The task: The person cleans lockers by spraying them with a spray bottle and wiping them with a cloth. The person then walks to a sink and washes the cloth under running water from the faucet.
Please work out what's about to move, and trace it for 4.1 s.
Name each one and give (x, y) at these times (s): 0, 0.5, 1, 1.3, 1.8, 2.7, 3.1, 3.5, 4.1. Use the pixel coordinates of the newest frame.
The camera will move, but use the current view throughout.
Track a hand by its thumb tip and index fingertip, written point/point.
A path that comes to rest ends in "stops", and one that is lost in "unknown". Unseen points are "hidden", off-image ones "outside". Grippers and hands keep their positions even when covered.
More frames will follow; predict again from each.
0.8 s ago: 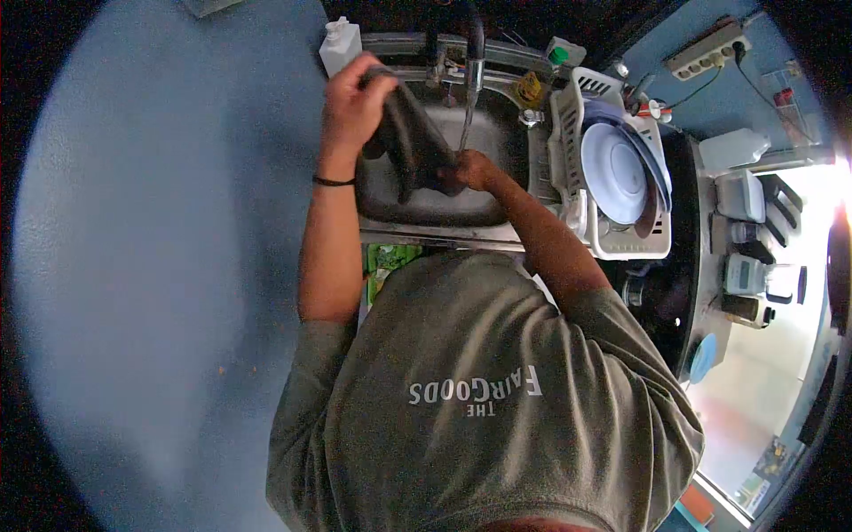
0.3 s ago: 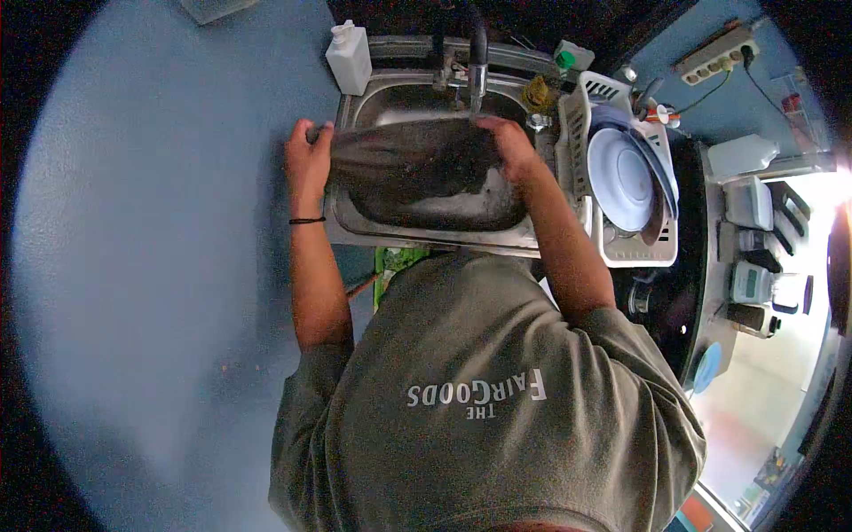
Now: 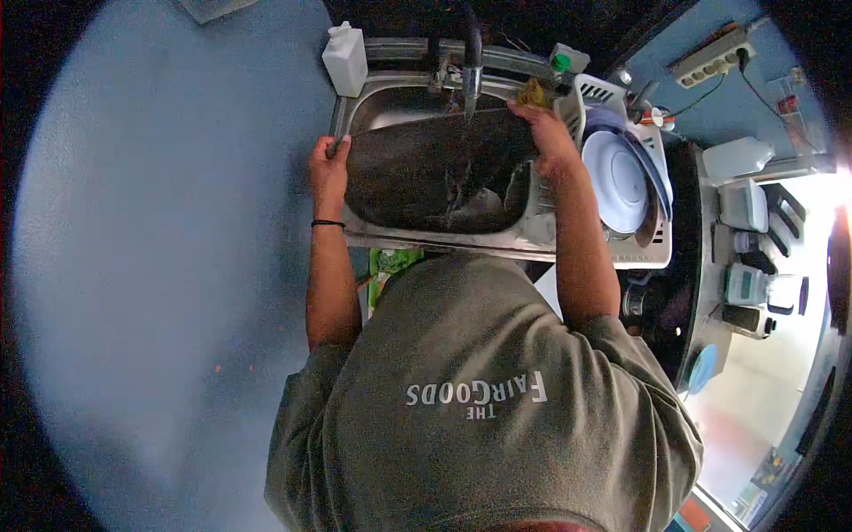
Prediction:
dark gray cloth: (433, 165) (511, 130) (490, 159) (420, 159) (383, 152) (389, 143) (392, 150) (449, 134) (464, 108)
left hand: (350, 138)/(339, 145) (424, 129)/(425, 130) (416, 116)/(410, 125) (347, 104)/(339, 117) (282, 95)/(279, 110) (254, 82)/(248, 95) (259, 96)/(253, 113) (323, 100)/(320, 111) (362, 71)/(356, 85)
right hand: (512, 108)/(509, 107) (563, 72)/(557, 81) (535, 101)/(532, 102) (473, 119)/(467, 118) (454, 111)/(447, 120) (482, 108)/(490, 118) (494, 103)/(509, 114) (550, 94)/(562, 106) (553, 80)/(561, 89)

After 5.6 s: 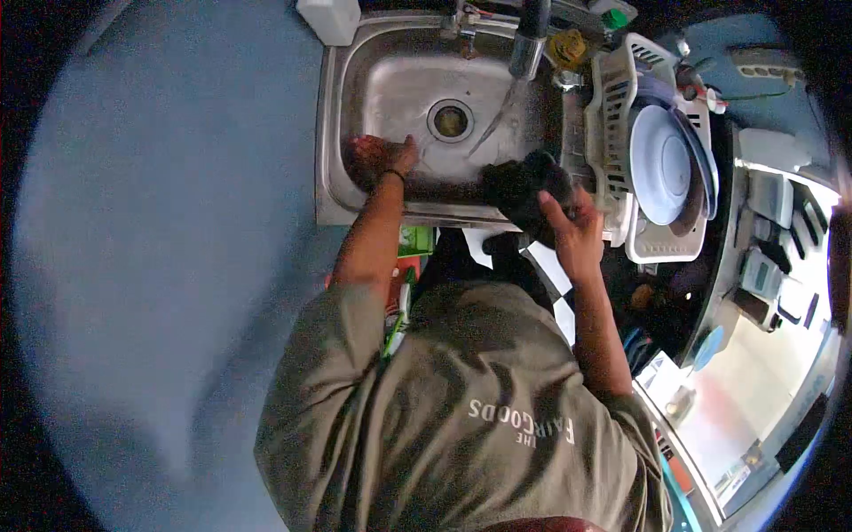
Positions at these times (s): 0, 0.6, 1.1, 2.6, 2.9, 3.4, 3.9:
dark gray cloth: (527, 190) (526, 194) (520, 195) (520, 186) (519, 191) (539, 177) (502, 163)
left hand: (418, 142)/(394, 139) (433, 133)/(411, 108) (446, 145)/(424, 112) (409, 122)/(395, 113) (452, 145)/(435, 134) (522, 189)/(528, 157) (433, 106)/(425, 120)
right hand: (544, 194)/(546, 191) (543, 220)/(546, 215) (531, 220)/(536, 219) (534, 220)/(538, 216) (532, 218)/(536, 212) (536, 180)/(537, 171) (566, 158)/(577, 159)

